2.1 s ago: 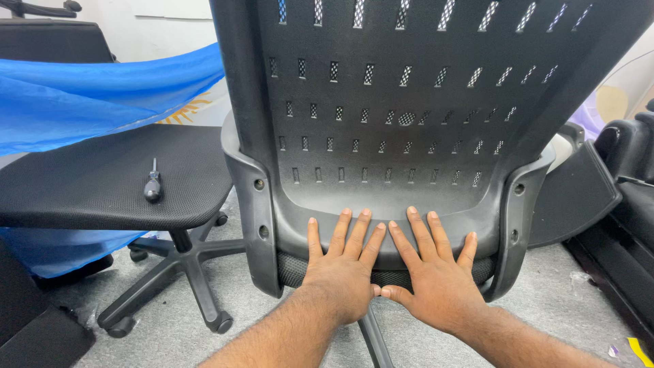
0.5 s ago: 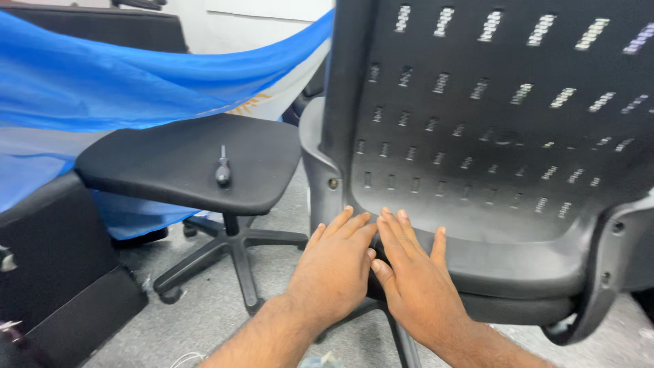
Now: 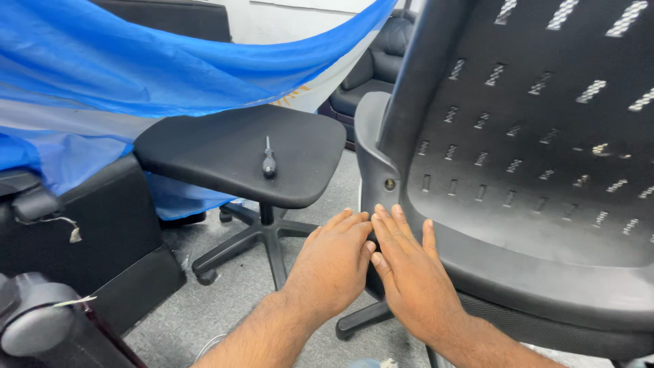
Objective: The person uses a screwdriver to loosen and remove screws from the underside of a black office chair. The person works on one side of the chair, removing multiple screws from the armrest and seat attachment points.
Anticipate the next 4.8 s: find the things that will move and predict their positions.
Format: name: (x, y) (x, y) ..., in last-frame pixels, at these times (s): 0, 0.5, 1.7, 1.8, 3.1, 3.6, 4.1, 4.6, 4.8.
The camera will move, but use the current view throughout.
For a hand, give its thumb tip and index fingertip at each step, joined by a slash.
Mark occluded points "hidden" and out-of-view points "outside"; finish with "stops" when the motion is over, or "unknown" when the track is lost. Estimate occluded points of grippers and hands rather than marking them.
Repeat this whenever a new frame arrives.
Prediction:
black-handled screwdriver: (269, 157) (269, 157) (340, 210) (348, 220) (383, 298) (380, 315) (382, 335) (371, 321) (370, 319)
black office chair with slotted backrest: (516, 186) (516, 186) (516, 186) (516, 186) (386, 164) (375, 169) (368, 169) stops
left hand: (369, 243)/(370, 225) (351, 215)/(340, 204) (363, 237)/(337, 225) (376, 256)/(354, 236) (314, 263)/(310, 249) (337, 273)/(336, 266) (326, 261)/(304, 248) stops
right hand: (378, 254)/(379, 217) (355, 260)/(367, 211) (376, 252)/(364, 240) (378, 254)/(363, 250) (396, 328)/(384, 326) (401, 350)/(391, 334) (405, 356)/(395, 350) (393, 338)/(383, 333) (404, 330)/(389, 367)

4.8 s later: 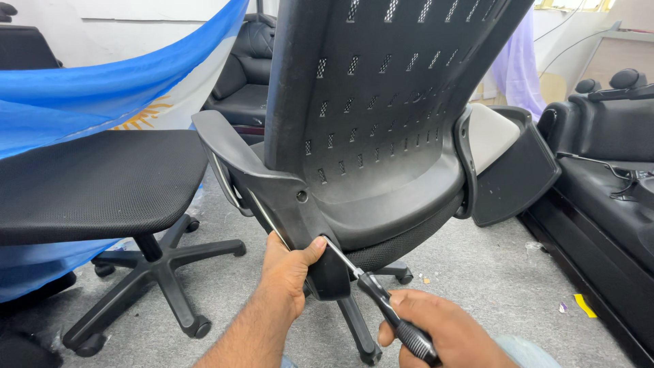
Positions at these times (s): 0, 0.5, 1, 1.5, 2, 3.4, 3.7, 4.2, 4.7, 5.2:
black-handled screwdriver: (372, 287) (366, 279) (363, 278) (363, 282) (363, 279) (359, 247) (356, 243) (354, 245) (350, 255) (358, 247)
left hand: (323, 238)/(296, 227) (321, 236)/(295, 226) (319, 235)/(296, 222) (319, 234)/(295, 224) (320, 236)/(296, 225) (312, 221)/(284, 206) (312, 221)/(281, 207) (310, 222)/(267, 207) (310, 223)/(272, 209) (310, 223)/(262, 214)
right hand: (404, 297)/(391, 333) (382, 307)/(378, 292) (391, 288)/(380, 318) (392, 293)/(377, 322) (391, 286)/(374, 316) (376, 248)/(368, 258) (371, 243)/(366, 250) (369, 253)/(372, 257) (367, 288)/(358, 246) (383, 245)/(368, 257)

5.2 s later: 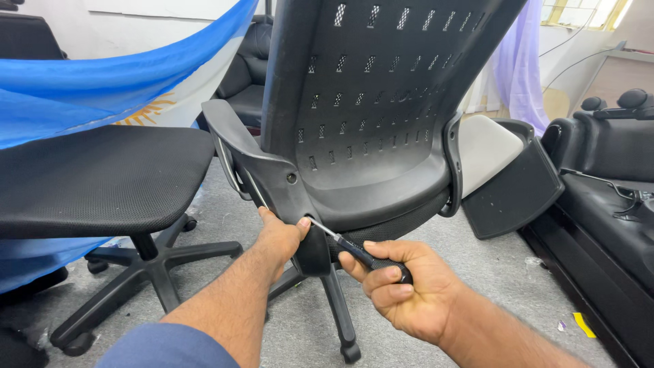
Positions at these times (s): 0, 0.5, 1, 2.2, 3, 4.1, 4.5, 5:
left hand: (304, 222)/(258, 210) (305, 223)/(261, 212) (303, 225)/(260, 214) (309, 227)/(265, 213) (309, 228)/(261, 213) (310, 230)/(260, 214) (331, 245)/(273, 219) (341, 235)/(282, 224)
right hand: (372, 244)/(358, 256) (369, 282)/(360, 239) (384, 256)/(362, 259) (377, 268)/(359, 258) (379, 259)/(359, 270) (384, 252)/(372, 267) (370, 280)/(381, 293) (364, 278)/(371, 282)

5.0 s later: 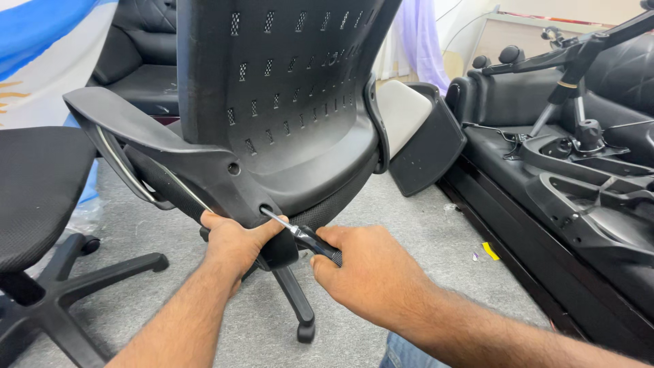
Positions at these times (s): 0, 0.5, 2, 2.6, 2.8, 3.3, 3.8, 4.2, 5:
black-handled screwdriver: (307, 236) (307, 234) (312, 255) (306, 255) (307, 260) (310, 252) (297, 259) (289, 253) (298, 260)
black office chair with slotted backrest: (286, 118) (290, 119) (311, 119) (312, 118) (310, 120) (305, 118) stops
left hand: (283, 221)/(213, 221) (288, 221)/(235, 215) (262, 220)/(242, 201) (261, 220)/(244, 204) (262, 220)/(247, 206) (257, 217)/(239, 201) (256, 218)/(240, 203) stops
right hand: (317, 262)/(324, 265) (310, 260)/(318, 256) (321, 283)/(307, 262) (332, 262)/(304, 271) (320, 280)/(306, 272) (348, 267)/(326, 249) (320, 295)/(319, 277) (312, 267)/(288, 275) (312, 273)/(294, 271)

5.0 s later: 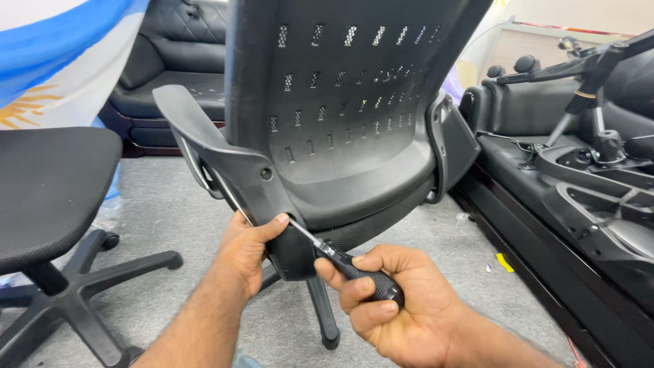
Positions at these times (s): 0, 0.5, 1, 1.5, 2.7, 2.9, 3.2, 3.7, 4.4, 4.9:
left hand: (288, 216)/(271, 205) (282, 217)/(268, 208) (280, 218)/(260, 214) (282, 217)/(258, 214) (280, 218)/(256, 215) (277, 219)/(258, 217) (278, 220)/(258, 216) (280, 220)/(258, 216) (280, 221)/(256, 216) (279, 221)/(252, 217)
right hand: (349, 268)/(330, 267) (339, 275)/(329, 264) (350, 274)/(335, 273) (368, 261)/(334, 270) (345, 303)/(335, 268) (364, 248)/(338, 253) (361, 256)/(349, 272) (364, 259)/(345, 279) (393, 246)/(360, 251) (365, 265)/(348, 279)

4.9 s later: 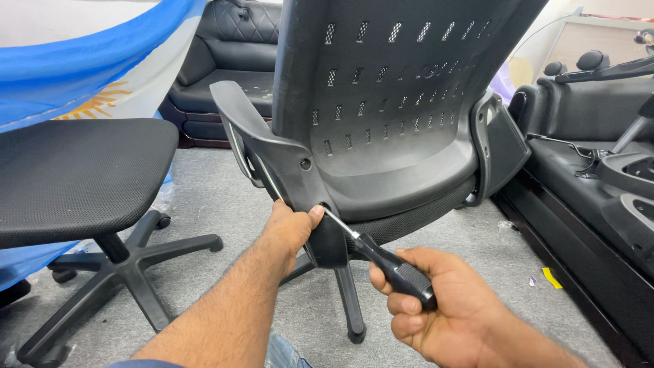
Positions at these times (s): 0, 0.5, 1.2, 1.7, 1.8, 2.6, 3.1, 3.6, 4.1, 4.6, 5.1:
black-handled screwdriver: (367, 246) (369, 254) (370, 243) (366, 244) (366, 243) (366, 244) (375, 235) (378, 246) (367, 247) (365, 252) (362, 250)
left hand: (318, 212)/(293, 207) (318, 211)/(295, 205) (318, 211)/(284, 197) (318, 213)/(283, 197) (318, 212)/(284, 196) (317, 211)/(284, 196) (322, 210)/(294, 197) (322, 210)/(299, 195) (323, 202)/(287, 189) (321, 200)/(293, 187) (321, 198)/(284, 189)
right hand: (402, 258)/(385, 271) (395, 246)/(378, 262) (395, 245)/(383, 264) (400, 251)/(381, 269) (403, 256)/(377, 265) (391, 246)/(381, 262) (420, 245)/(394, 248) (415, 249)/(398, 267) (402, 253)/(386, 275) (382, 279)/(370, 251) (395, 264)/(365, 272)

